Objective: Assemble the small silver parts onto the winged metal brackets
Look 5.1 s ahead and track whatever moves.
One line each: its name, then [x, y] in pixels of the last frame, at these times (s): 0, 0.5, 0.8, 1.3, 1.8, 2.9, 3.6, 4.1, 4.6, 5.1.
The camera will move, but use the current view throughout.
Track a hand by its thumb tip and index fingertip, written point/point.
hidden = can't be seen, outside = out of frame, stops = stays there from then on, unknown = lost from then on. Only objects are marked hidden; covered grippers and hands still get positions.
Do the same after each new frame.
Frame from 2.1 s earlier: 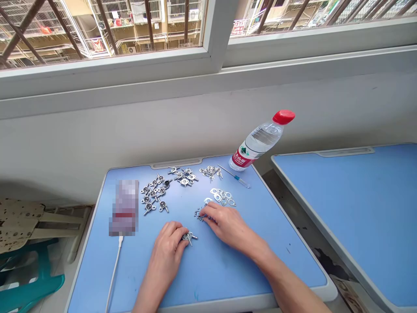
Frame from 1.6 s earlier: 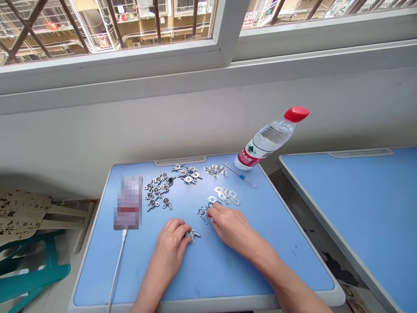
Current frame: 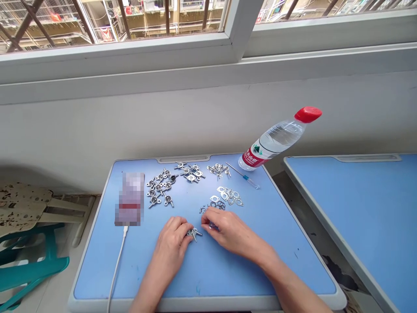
small thin screwdriver: hidden hidden hidden [205, 225] [201, 227] [201, 226] [199, 229] stops
right hand: [209, 223]/[204, 228] [208, 226]/[202, 236] [203, 228]/[199, 235] [207, 212]/[207, 227] [201, 222]/[205, 234] [201, 219]/[200, 228] [203, 228]/[190, 224] [204, 232]/[188, 223] [207, 230]/[187, 223] [206, 232]/[192, 233]

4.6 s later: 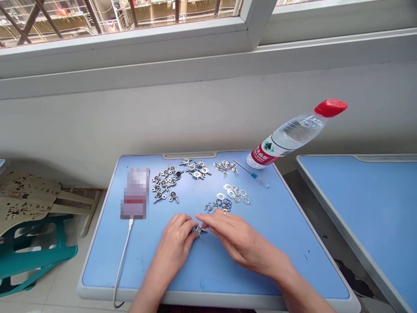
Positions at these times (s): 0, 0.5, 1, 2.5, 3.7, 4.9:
small thin screwdriver: [205, 230] [203, 228] [210, 222] hidden hidden [215, 224]
right hand: [212, 227]/[192, 219] [211, 229]/[197, 230] [213, 218]/[208, 219] [221, 219]/[218, 228] [218, 226]/[212, 234] [217, 216]/[216, 229]

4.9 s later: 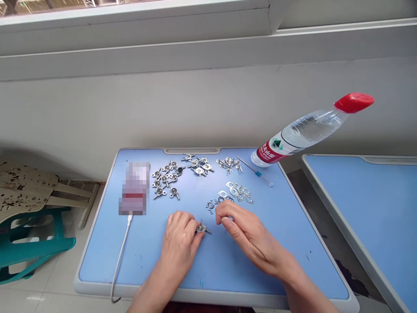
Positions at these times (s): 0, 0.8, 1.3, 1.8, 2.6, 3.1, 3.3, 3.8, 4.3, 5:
small thin screwdriver: [220, 223] [212, 228] [209, 223] [214, 229] [210, 236] [216, 237] [219, 234] [218, 233] [217, 234] [214, 234]
right hand: [222, 216]/[221, 229] [212, 227]/[206, 231] [216, 224]/[204, 219] [218, 229]/[201, 220] [216, 230]/[198, 223] [218, 231]/[199, 225] [213, 233]/[207, 234] [214, 231]/[209, 234] [218, 227]/[211, 231] [215, 230]/[212, 241]

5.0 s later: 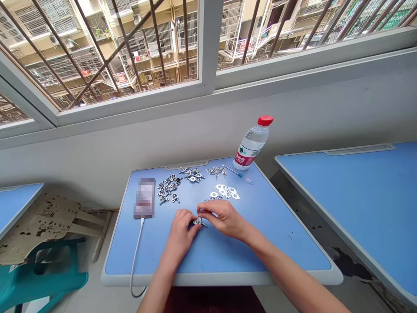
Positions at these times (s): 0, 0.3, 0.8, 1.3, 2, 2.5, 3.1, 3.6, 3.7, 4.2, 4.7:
right hand: [201, 211]/[201, 220] [201, 210]/[199, 213] [208, 205]/[206, 214] [201, 208]/[200, 212] [201, 210]/[200, 218] [199, 210]/[197, 216] [197, 211]/[195, 217] [200, 205]/[195, 211] [199, 208]/[192, 211] [194, 214]/[188, 218] [194, 211]/[186, 210]

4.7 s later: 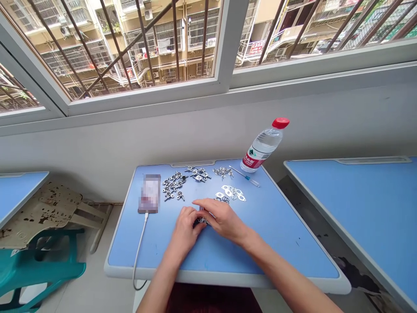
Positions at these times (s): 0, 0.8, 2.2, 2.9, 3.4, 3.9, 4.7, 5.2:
winged metal bracket with silver plate: [202, 220] [202, 220] [202, 221] [202, 219] [201, 219] [201, 219] [197, 185] [198, 185]
small thin screwdriver: [204, 212] [207, 212] [210, 213] [210, 213] [211, 216] [218, 207] [228, 193] [225, 193]
left hand: [203, 222]/[205, 221] [203, 221]/[205, 221] [203, 222]/[206, 220] [203, 221]/[206, 220] [201, 222]/[204, 222] [207, 220]/[206, 223] [198, 187]/[200, 182] [176, 202]/[184, 196]
right hand: [201, 209]/[193, 207] [207, 205]/[202, 209] [212, 206]/[208, 212] [209, 207]/[208, 214] [209, 205]/[209, 212] [210, 205]/[208, 214] [238, 184]/[231, 187] [237, 184]/[233, 186]

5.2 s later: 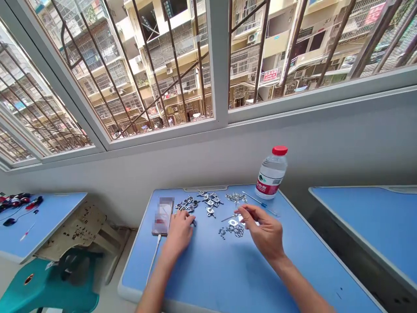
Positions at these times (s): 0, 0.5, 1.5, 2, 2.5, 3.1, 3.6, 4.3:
winged metal bracket with dark center: [192, 222] [195, 237] [204, 239] [204, 240] [203, 240] [203, 245] stops
small thin screwdriver: [230, 217] [234, 219] [250, 192] [255, 211] [243, 213] [245, 212] [246, 208] [249, 204]
left hand: [188, 225]/[196, 220] [185, 234]/[193, 229] [195, 234]/[202, 233] [192, 231]/[199, 231] [193, 233]/[202, 235] [200, 250]/[205, 241] [201, 245]/[208, 246] [203, 241]/[208, 242]
right hand: [240, 209]/[239, 211] [237, 208]/[237, 212] [253, 197]/[256, 202] [257, 221]/[251, 212] [246, 212]/[243, 216] [244, 212]/[245, 217] [247, 209]/[246, 213] [253, 208]/[250, 212]

